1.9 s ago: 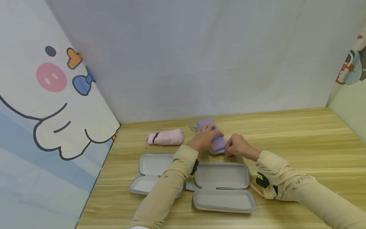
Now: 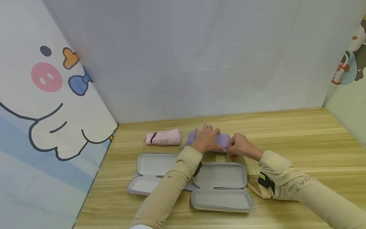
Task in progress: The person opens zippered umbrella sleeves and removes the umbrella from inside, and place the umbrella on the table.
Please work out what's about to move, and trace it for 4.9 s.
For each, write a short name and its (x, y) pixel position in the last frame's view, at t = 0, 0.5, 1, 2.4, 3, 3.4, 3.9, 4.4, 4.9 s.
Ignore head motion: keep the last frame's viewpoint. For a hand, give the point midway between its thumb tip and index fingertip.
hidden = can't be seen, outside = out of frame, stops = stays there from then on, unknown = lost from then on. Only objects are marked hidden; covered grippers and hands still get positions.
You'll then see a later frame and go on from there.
left hand: (218, 139) (217, 138) (197, 139) (197, 138) (197, 137) (197, 137) (197, 137) (197, 135) (198, 130)
right hand: (225, 151) (226, 149) (226, 148) (221, 147) (217, 148) (213, 147) (207, 146) (206, 144) (208, 134)

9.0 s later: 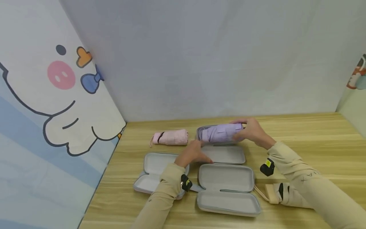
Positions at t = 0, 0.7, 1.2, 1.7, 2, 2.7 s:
purple folded umbrella: (222, 133) (243, 131) (264, 135) (284, 142) (288, 148) (272, 150)
right hand: (227, 131) (248, 131) (267, 135) (286, 142) (290, 146) (276, 146)

